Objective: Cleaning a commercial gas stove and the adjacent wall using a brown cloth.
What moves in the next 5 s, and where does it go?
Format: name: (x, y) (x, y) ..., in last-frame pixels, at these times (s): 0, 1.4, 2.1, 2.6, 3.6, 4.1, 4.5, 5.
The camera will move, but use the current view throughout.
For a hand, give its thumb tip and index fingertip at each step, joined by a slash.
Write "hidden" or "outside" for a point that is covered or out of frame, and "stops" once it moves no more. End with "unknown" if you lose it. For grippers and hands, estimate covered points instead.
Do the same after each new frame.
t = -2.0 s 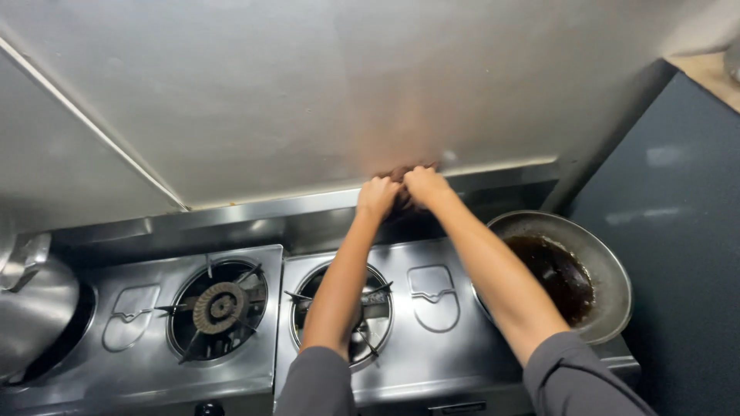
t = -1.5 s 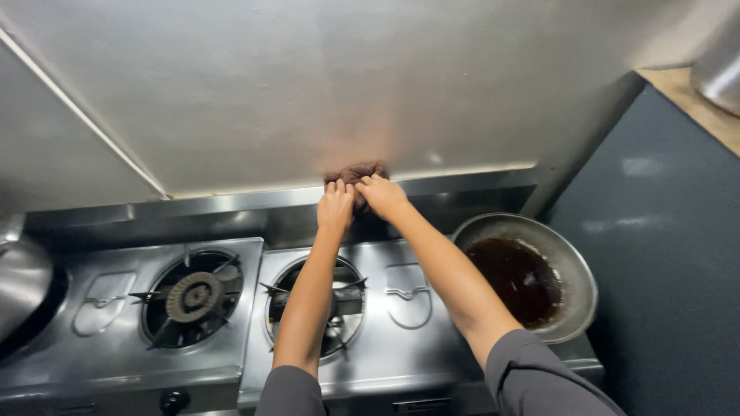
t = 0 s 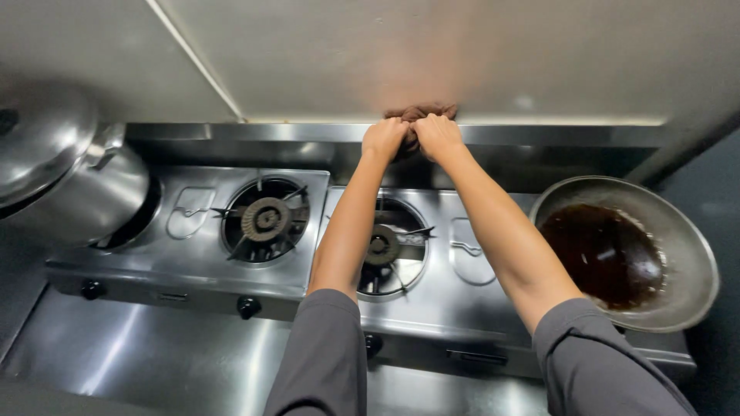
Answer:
brown cloth: (415, 121) (516, 99) (706, 57) (546, 82) (623, 141) (603, 145) (550, 136) (450, 114)
left hand: (400, 134)/(401, 133) (521, 131)/(515, 129) (698, 79)/(717, 48) (531, 108)/(536, 89) (582, 169)/(596, 148) (579, 159)/(582, 156) (534, 151)/(548, 141) (432, 139)/(442, 132)
right hand: (422, 137)/(418, 135) (527, 121)/(529, 119) (718, 90)/(728, 63) (537, 112)/(543, 103) (634, 181)/(646, 145) (615, 176)/(627, 151) (566, 159)/(578, 151) (461, 133)/(465, 135)

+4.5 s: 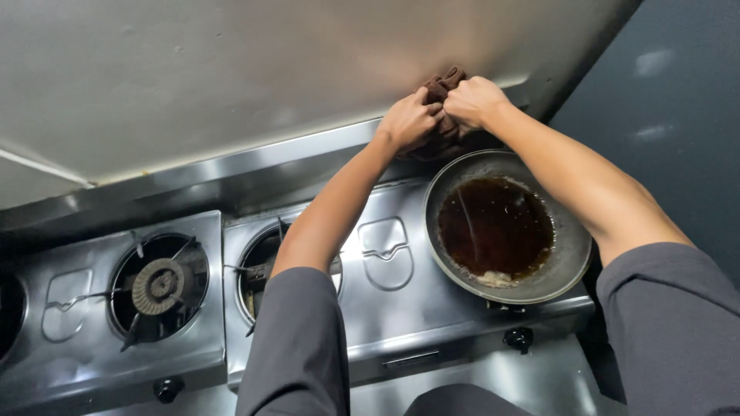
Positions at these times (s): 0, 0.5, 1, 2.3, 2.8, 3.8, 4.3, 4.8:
brown cloth: (441, 106) (332, 112) (263, 165) (448, 378) (449, 388) (471, 404) stops
stainless steel two-burner gas stove: (399, 280) (399, 280) (399, 280) (399, 280) (399, 280) (383, 247) (383, 242) (384, 237)
left hand: (428, 126)/(439, 113) (327, 140)/(335, 130) (271, 196)/(274, 180) (450, 402)/(437, 368) (337, 381)/(330, 362) (316, 337)/(251, 341) (320, 330)/(261, 338) (320, 325)/(260, 333)
right hand: (460, 126)/(468, 115) (356, 126)/(361, 127) (292, 172)/(286, 169) (460, 392)/(444, 364) (474, 394)/(481, 364) (506, 309)/(570, 273) (490, 300)/(567, 270) (486, 298)/(564, 270)

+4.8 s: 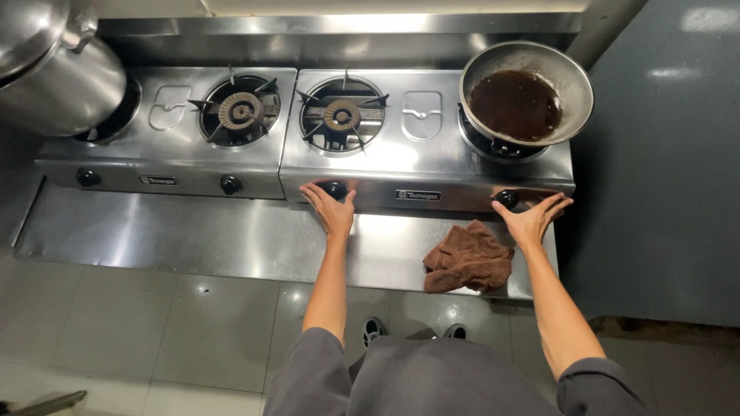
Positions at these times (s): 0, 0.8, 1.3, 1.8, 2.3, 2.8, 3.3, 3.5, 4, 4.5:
brown cloth: (468, 259) (444, 245) (342, 284) (532, 289) (416, 249) (234, 312) (418, 270) (423, 270) (298, 237) (152, 274)
left hand: (355, 192)/(307, 185) (385, 254)/(381, 236) (341, 247)/(339, 231) (419, 275)/(419, 260) (344, 280)/(343, 267) (244, 275)/(242, 260) (310, 274)/(312, 262) (314, 276)/(316, 264) (225, 259)/(224, 249) (165, 240)/(166, 229)
right hand: (496, 203)/(566, 194) (424, 260)/(437, 232) (338, 294)/(338, 281) (501, 292)/(534, 270) (406, 270)/(408, 240) (255, 295)/(258, 295) (416, 269)/(444, 247) (416, 278)/(439, 243) (292, 241)/(314, 215) (178, 274)/(180, 261)

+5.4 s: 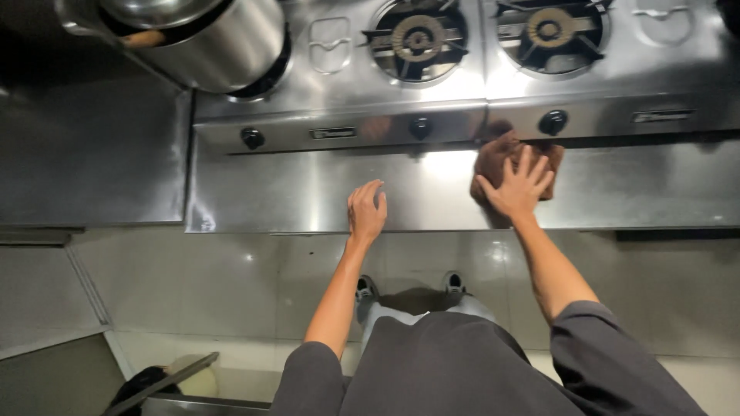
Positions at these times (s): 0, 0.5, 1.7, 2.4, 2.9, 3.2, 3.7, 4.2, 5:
brown cloth: (516, 171) (322, 183) (433, 100) (293, 119) (271, 116) (313, 94) (334, 89) (327, 97) (350, 128)
left hand: (382, 195)/(380, 183) (273, 204)/(270, 193) (264, 147)/(252, 152) (231, 153)/(225, 153) (237, 148)/(226, 114) (305, 137)/(301, 103) (325, 124)/(332, 89) (319, 141)/(321, 92) (310, 159)/(304, 117)
right hand: (479, 179)/(508, 156) (316, 203)/(310, 178) (412, 125)/(430, 90) (282, 149)/(283, 125) (290, 150)/(283, 129) (318, 143)/(315, 98) (340, 116)/(330, 89) (336, 133)/(321, 93) (359, 138)/(355, 117)

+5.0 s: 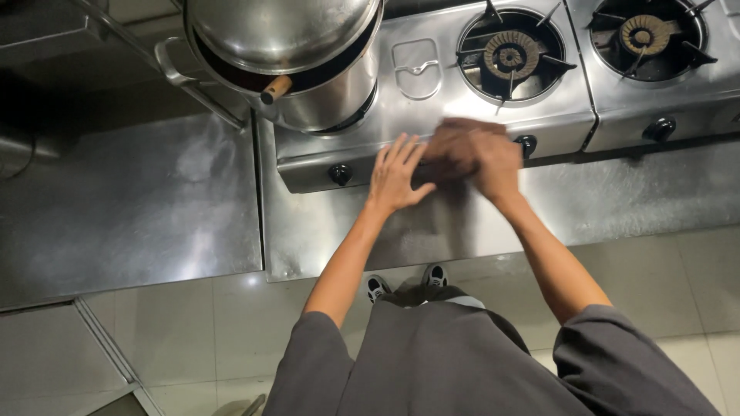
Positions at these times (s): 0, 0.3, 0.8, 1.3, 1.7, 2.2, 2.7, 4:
brown cloth: (462, 148) (464, 135) (453, 135) (447, 133) (442, 123) (492, 138) (433, 121) (420, 117)
left hand: (431, 186)/(423, 143) (414, 176)/(404, 139) (407, 179)/(407, 140) (402, 177)/(403, 138) (399, 179)/(401, 140) (396, 178)/(400, 140) (397, 183)/(401, 144) (394, 183)/(399, 153)
right hand: (473, 157)/(469, 136) (469, 173)/(459, 127) (453, 167)/(441, 134) (445, 160)/(434, 129) (440, 136)/(430, 109) (492, 145)/(484, 125) (433, 132)/(415, 110) (416, 128)/(407, 103)

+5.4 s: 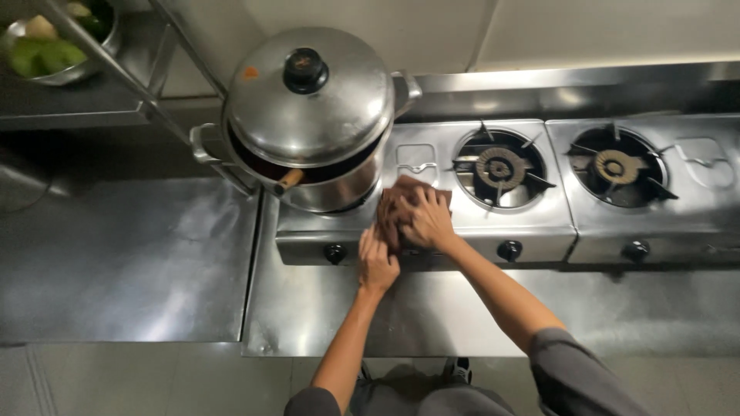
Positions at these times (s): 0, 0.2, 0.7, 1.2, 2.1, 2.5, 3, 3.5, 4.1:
brown cloth: (413, 210) (402, 176) (400, 187) (394, 198) (390, 196) (461, 231) (545, 229) (529, 302) (508, 308)
left hand: (389, 253)/(385, 231) (388, 252)/(385, 223) (385, 253)/(383, 226) (382, 256)/(380, 232) (380, 247)/(377, 229) (449, 271)/(455, 229) (516, 256)/(534, 232) (513, 320)/(519, 298) (527, 335)/(521, 303)
right hand: (403, 228)/(401, 197) (389, 191)/(390, 168) (390, 199)/(391, 185) (387, 216)/(385, 193) (382, 214)/(377, 199) (461, 261)/(454, 227) (541, 260)/(536, 230) (519, 332)/(516, 298) (516, 349)/(524, 306)

